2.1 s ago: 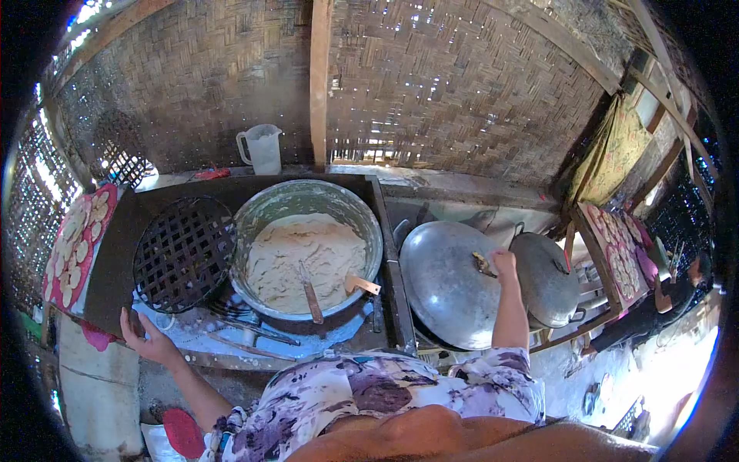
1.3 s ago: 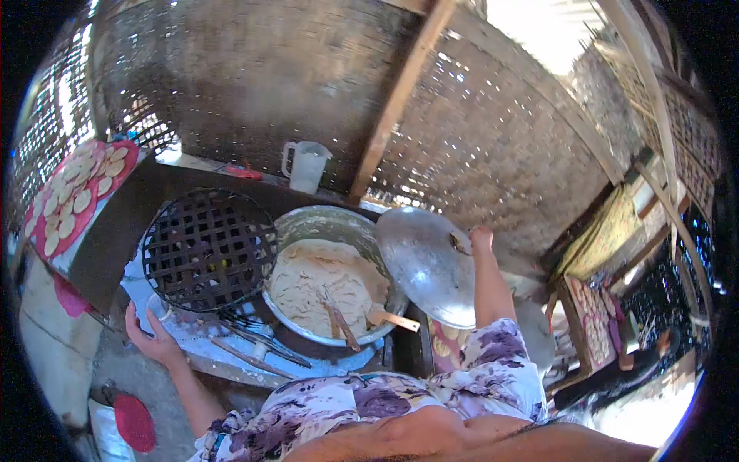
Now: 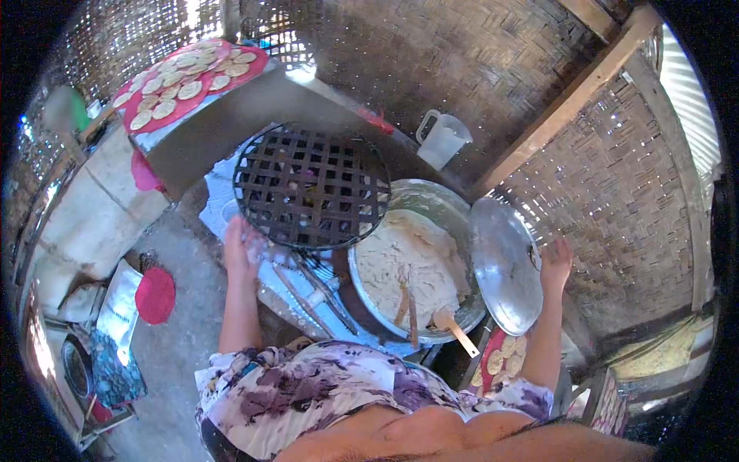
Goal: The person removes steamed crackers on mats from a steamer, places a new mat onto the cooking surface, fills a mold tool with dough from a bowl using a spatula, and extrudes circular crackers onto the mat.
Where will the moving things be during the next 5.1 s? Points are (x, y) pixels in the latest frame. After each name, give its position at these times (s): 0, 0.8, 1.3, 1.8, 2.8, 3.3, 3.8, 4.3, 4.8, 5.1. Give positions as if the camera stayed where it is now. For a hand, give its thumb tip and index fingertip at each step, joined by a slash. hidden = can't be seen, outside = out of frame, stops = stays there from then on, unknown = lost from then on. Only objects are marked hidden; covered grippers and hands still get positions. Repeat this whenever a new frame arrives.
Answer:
round black lattice tray: (312, 187) (279, 158) (119, 260) (231, 298) hidden hidden hidden hidden hidden hidden
left hand: (236, 220)/(242, 218) (201, 211)/(207, 202) (122, 322)/(122, 314) (226, 330)/(227, 329) (277, 339)/(277, 340) (273, 347)/(273, 348) (265, 347)/(265, 347) (369, 407)/(367, 402) (423, 381)/(426, 384) (424, 391)/(425, 389)
right hand: (546, 251)/(554, 242) (531, 401)/(536, 394) (528, 386)/(530, 377) (527, 392)/(532, 384) (550, 440)/(549, 438) (535, 453)/(541, 453) outside (555, 447)/(558, 446) (577, 376)/(577, 374) (556, 352)/(555, 347)

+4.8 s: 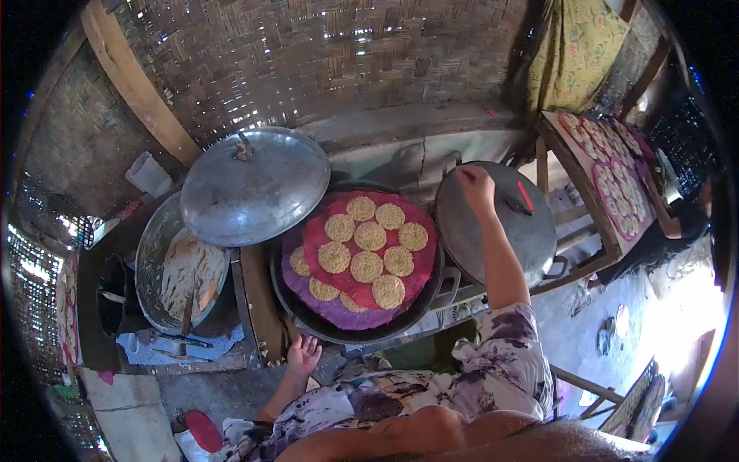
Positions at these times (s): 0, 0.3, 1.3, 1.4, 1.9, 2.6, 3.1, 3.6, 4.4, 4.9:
stack of steamer trays with crackers: (359, 261) (359, 261) (359, 261) (359, 261) (359, 261) (362, 264) (377, 279) (343, 317) (171, 324) (180, 332)
red mesh mat with steamed crackers: (369, 248) (369, 248) (369, 248) (369, 248) (369, 248) (375, 253) (388, 273) (351, 322) (145, 333) (151, 355)
wire lifting hook: hidden (303, 346) (309, 348) (311, 348) (315, 323) (296, 305) hidden hidden (69, 308) (105, 308)
wire lifting hook: hidden hidden hidden hidden (413, 194) (445, 190) (485, 201) (542, 219) (238, 214) (172, 287)
left hand: (298, 335)/(307, 334) (300, 344)/(301, 342) (300, 357)/(301, 353) (302, 359)/(304, 354) (303, 329)/(306, 327) (280, 311)/(280, 304) (276, 310)/(277, 302) (181, 341)/(189, 321) (45, 326)/(44, 314) (72, 329)/(72, 316)
right hand: (460, 173)/(461, 168) (426, 170)/(420, 167) (419, 192)/(412, 188) (422, 188)/(416, 184) (411, 162)/(407, 158) (473, 132)/(464, 130) (532, 140)/(514, 139) (645, 92)/(605, 83) unknown

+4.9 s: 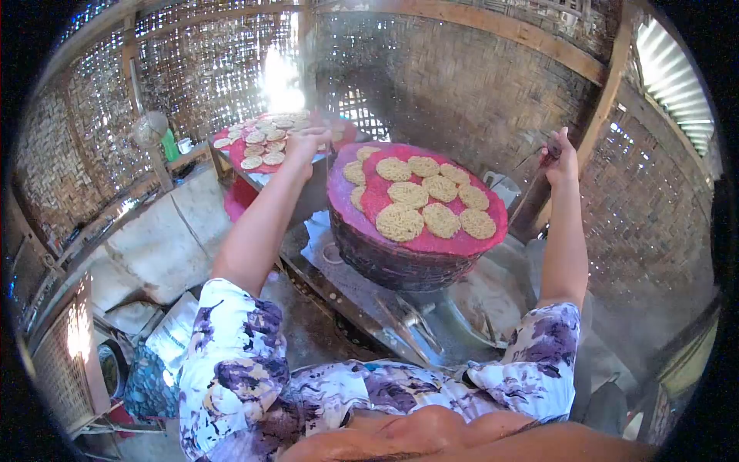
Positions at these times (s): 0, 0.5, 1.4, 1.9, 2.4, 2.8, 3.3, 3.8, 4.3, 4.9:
stack of steamer trays with crackers: (416, 211) (433, 216) (433, 222) stops
red mesh mat with steamed crackers: (432, 199) (442, 198) (419, 180) (429, 190) (440, 189) (456, 188) (460, 190) (449, 216) stops
wire lifting hook: (328, 158) (346, 188) (337, 233) (337, 233) (337, 233) hidden hidden hidden hidden (339, 249)
wire lifting hook: (527, 179) (529, 197) hidden hidden hidden hidden hidden hidden hidden hidden
left hand: (330, 133)/(329, 130) (340, 155)/(342, 154) (312, 208)/(311, 201) (303, 200)/(302, 193) (303, 201)/(304, 193) (303, 201)/(303, 194) (303, 200)/(304, 192) (309, 211)/(309, 209) (358, 237)/(373, 251) (319, 221)/(322, 222)
right hand: (564, 126)/(554, 135) (564, 156)/(560, 164) (441, 213)/(446, 211) (391, 211)/(403, 204) (428, 183)/(432, 186) (452, 153)/(455, 157) (447, 152)/(451, 155) (523, 202)/(520, 209) (504, 268)/(487, 270) (506, 252)/(500, 262)

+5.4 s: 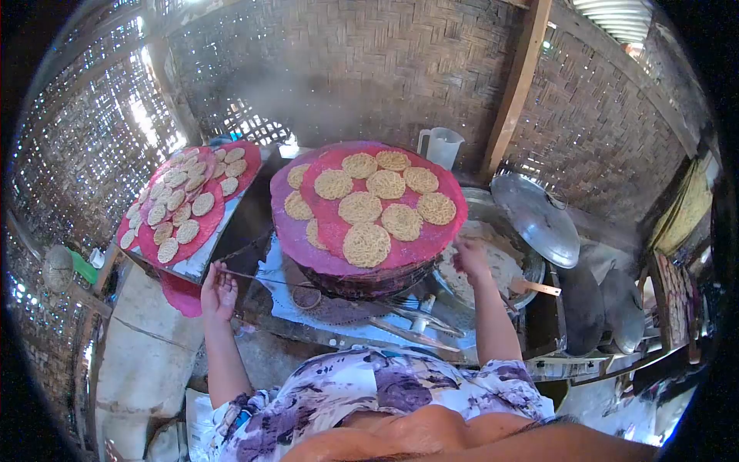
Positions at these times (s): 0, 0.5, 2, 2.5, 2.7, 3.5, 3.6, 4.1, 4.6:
stack of steamer trays with crackers: (368, 218) (368, 218) (369, 233) (408, 290) (423, 314) (504, 331) (482, 340) (466, 287) (451, 267)
red mesh mat with steamed crackers: (383, 204) (383, 204) (394, 222) (431, 290) (450, 318) (520, 334) (496, 344) (479, 287) (460, 263)
wire lifting hook: (254, 267) (254, 254) (256, 189) (313, 191) (363, 204) hidden hidden hidden (395, 267)
wire lifting hook: hidden (442, 255) (540, 186) (613, 301) (608, 321) (592, 367) (569, 387) (540, 297) (517, 252)
left hand: (211, 266)/(215, 263) (211, 246)/(218, 240) (243, 148)/(254, 143) (297, 156)/(313, 150) (339, 185)/(355, 180) (482, 257)/(482, 260) (450, 270)/(451, 273) (422, 238)/(421, 242) (397, 250)/(398, 251)
right hand: (457, 236)/(452, 245) (468, 229)/(444, 227) (593, 97)/(570, 107) (712, 238)/(677, 221) (695, 329)/(676, 297) (650, 361)/(648, 345) (634, 380)/(630, 363) (587, 273)/(577, 269) (543, 218)/(536, 219)

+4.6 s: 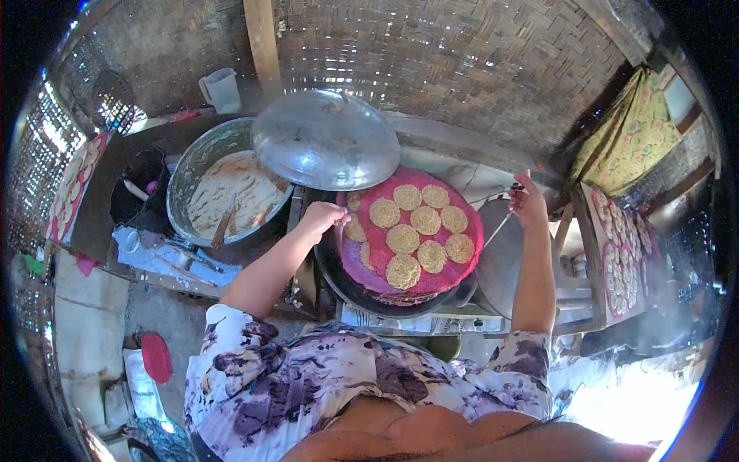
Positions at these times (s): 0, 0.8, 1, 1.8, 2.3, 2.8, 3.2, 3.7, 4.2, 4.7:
large silver domed lid: (326, 140) (326, 140) (326, 140) (326, 140) (315, 147) (332, 146) (383, 221) (381, 238) (386, 242) (342, 249)
stack of steamer trays with crackers: (410, 236) (395, 242) (395, 242) (395, 242) (395, 242) (395, 242) hidden hidden hidden hidden
wire lifting hook: (342, 237) (347, 275) (340, 280) (337, 294) (336, 288) (331, 291) hidden hidden hidden hidden
wire lifting hook: (494, 214) (462, 184) (463, 182) hidden hidden hidden hidden hidden hidden hidden
left hand: (346, 213)/(347, 215) (347, 281)/(349, 274) (342, 291)/(343, 285) (335, 322)/(336, 313) (336, 317)/(334, 307) (327, 313)/(329, 307) (293, 342)/(293, 338) (248, 358)/(246, 358) (239, 366)/(240, 368) (227, 373)/(227, 373)
right hand: (526, 173)/(514, 177) (477, 166)/(471, 176) (474, 167)/(470, 175) (431, 144)/(436, 134) (341, 81)/(340, 90) (400, 92)/(401, 98) (433, 189)/(434, 193) (416, 208)/(417, 211) (418, 211)/(421, 211) (387, 213)/(403, 196)

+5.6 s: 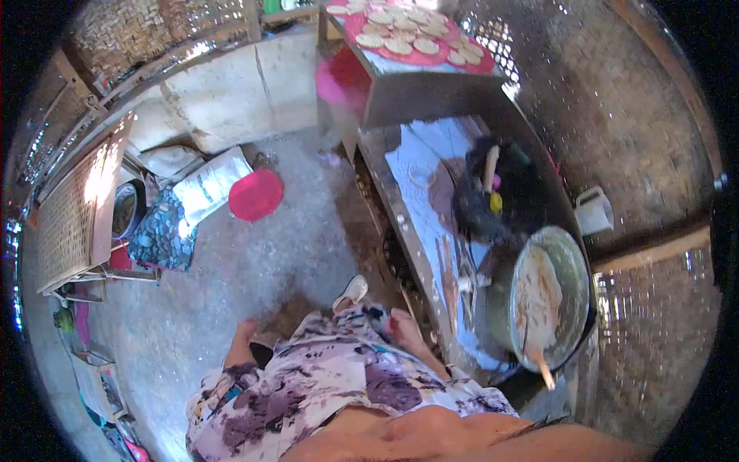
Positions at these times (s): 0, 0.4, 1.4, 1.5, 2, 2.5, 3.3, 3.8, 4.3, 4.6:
round black lattice tray: hidden hidden hidden hidden (418, 294) (519, 112) (577, 149) stops
empty round red mesh mat: (342, 81) (342, 81) (342, 81) (342, 81) (342, 92) (344, 68) (368, 57) (593, 82) (535, 192) (522, 201)
left hand: (258, 326)/(256, 324) (221, 270)/(215, 269) (331, 79)/(334, 83) (338, 82)/(340, 87) (341, 78)/(339, 83) (341, 50)/(344, 55) (407, 47)/(415, 49) (572, 39)/(588, 46) (525, 117)/(528, 124) (505, 141)/(502, 135)
right hand: (394, 309)/(390, 318) (410, 272)/(401, 275) (393, 268)/(385, 269) (394, 271)/(386, 272) (406, 385)/(408, 381) (517, 248)/(514, 244) (497, 251)/(500, 261) (498, 191)/(466, 160) (583, 283)/(583, 267) (537, 265)/(550, 262)

